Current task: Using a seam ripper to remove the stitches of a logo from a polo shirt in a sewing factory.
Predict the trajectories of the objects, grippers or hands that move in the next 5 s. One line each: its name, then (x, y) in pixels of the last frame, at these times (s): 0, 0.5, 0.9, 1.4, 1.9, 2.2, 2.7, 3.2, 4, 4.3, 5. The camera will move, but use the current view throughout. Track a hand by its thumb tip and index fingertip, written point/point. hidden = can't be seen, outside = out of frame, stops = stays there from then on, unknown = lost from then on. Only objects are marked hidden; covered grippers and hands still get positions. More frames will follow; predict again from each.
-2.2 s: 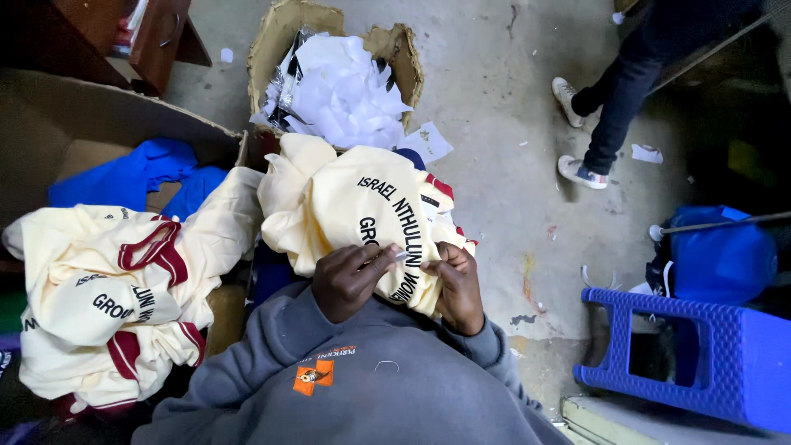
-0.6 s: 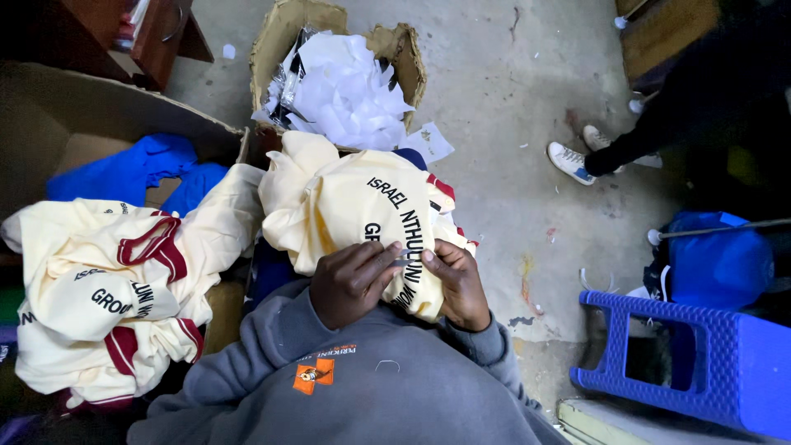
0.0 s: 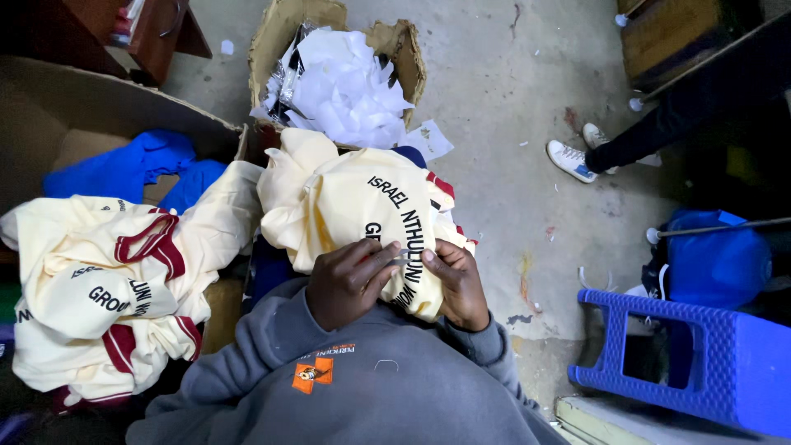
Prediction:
small metal thread snips: (398, 261) (397, 261) (396, 260) (394, 261) (396, 260) (396, 260) (395, 259) (395, 257) (395, 258) (395, 259) (381, 248)
left hand: (397, 266)/(401, 249) (400, 267)/(404, 250) (400, 263)/(402, 250) (396, 264)/(400, 251) (396, 266)/(398, 246) (396, 266)/(399, 248) (397, 264)/(400, 250) (391, 261)/(400, 246) (399, 262)/(401, 247) (396, 263)/(398, 250) (388, 253)/(388, 231)

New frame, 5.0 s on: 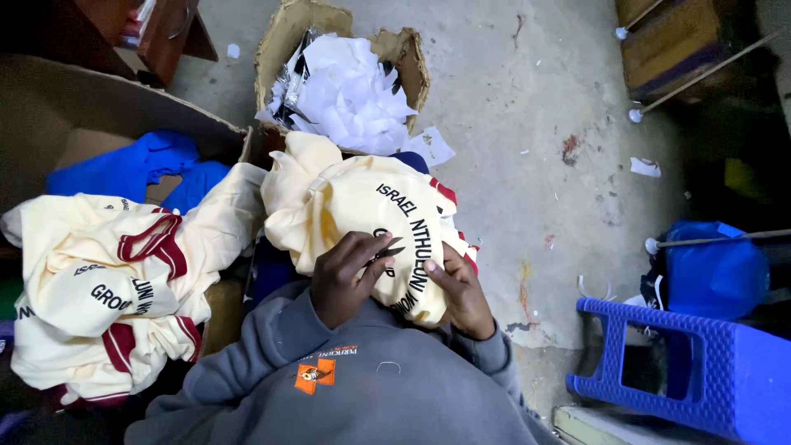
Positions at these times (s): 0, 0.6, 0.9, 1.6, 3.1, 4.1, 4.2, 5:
small metal thread snips: (384, 251) (394, 296) (320, 210) (382, 263) (386, 266) (391, 263) (387, 261) (400, 279)
left hand: (391, 256)/(392, 234) (402, 300)/(403, 293) (338, 216)/(349, 199) (394, 276)/(394, 260) (394, 275)/(401, 261) (394, 272)/(398, 249) (393, 269)/(396, 244) (402, 287)/(406, 274)
right hand: (421, 264)/(411, 240) (439, 252)/(425, 233) (439, 249)/(421, 229) (440, 250)/(426, 227) (411, 253)/(414, 231) (419, 252)/(416, 231) (435, 243)/(426, 229) (395, 227)/(397, 212)

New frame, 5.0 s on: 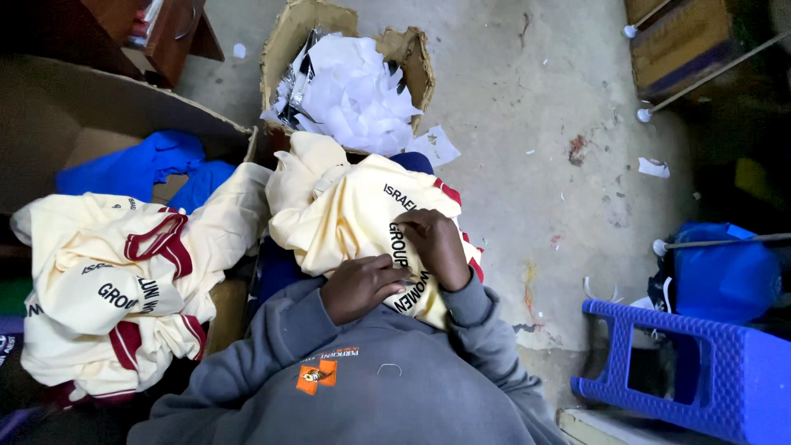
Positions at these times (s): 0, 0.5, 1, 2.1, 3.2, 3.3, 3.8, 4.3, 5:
small metal thread snips: (403, 281) (403, 279) (379, 247) (386, 257) stops
left hand: (404, 289)/(408, 276) (404, 287)/(409, 273) (384, 256)/(389, 236) (387, 264)/(397, 243) (380, 266)/(387, 245) (381, 266)/(390, 247) stops
right hand: (398, 228)/(399, 214) (405, 219)/(401, 220) (404, 223)/(392, 220) (407, 230)/(395, 229) (394, 246)/(402, 235) stops

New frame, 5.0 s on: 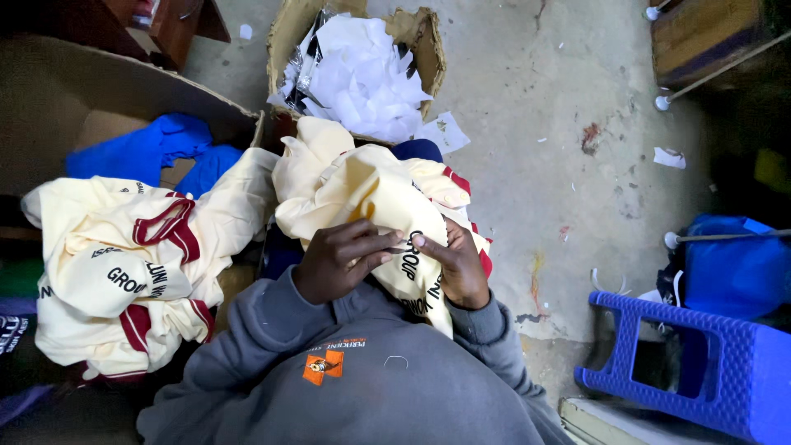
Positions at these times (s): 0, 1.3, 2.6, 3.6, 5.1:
cream polo shirt with black lettering: (383, 216) (382, 217) (53, 350) (80, 290) (80, 290)
small metal thread snips: (394, 248) (375, 244) hidden hidden (445, 353)
cream polo shirt with black lettering: hidden hidden (388, 204) (376, 211) (410, 191)
left hand: (392, 254)/(402, 239) (390, 247)/(399, 233) outside (379, 235)/(365, 210) (437, 338)/(467, 333)
right hand: (400, 233)/(408, 223) (407, 231)/(409, 225) (395, 244)/(398, 224) (374, 279)/(367, 276) (432, 190)/(422, 198)

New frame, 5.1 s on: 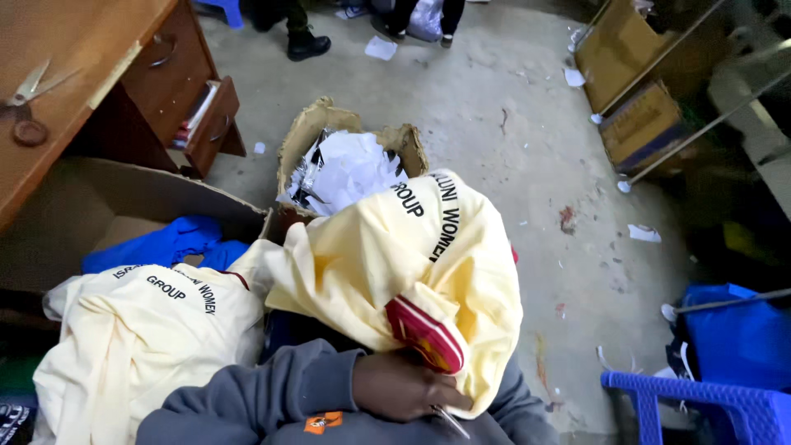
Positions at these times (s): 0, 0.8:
small metal thread snips: (451, 422) (349, 259)
cream polo shirt with black lettering: (408, 272) (400, 302)
left hand: (442, 405)/(470, 400) (379, 266)/(355, 279)
right hand: (427, 270)/(419, 277) (493, 264)/(471, 258)

